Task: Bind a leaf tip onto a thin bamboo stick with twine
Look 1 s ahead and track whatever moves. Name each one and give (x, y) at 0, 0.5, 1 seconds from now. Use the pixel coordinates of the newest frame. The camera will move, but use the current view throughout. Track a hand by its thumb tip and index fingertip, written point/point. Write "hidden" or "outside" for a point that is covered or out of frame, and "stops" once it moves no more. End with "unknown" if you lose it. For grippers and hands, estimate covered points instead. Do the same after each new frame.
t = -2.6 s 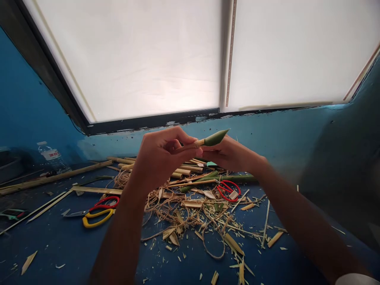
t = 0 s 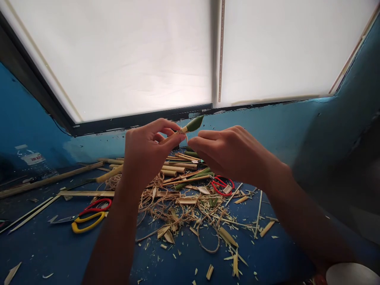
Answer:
thin bamboo stick with green leaf tip: (184, 130) (198, 158) (185, 135)
pale strand of binding twine: (186, 136) (198, 152) (184, 138)
left hand: (185, 136)/(180, 134) (196, 165)/(193, 161) (190, 144)/(184, 128)
right hand: (203, 149)/(200, 154) (202, 147)/(197, 150) (195, 151)/(191, 154)

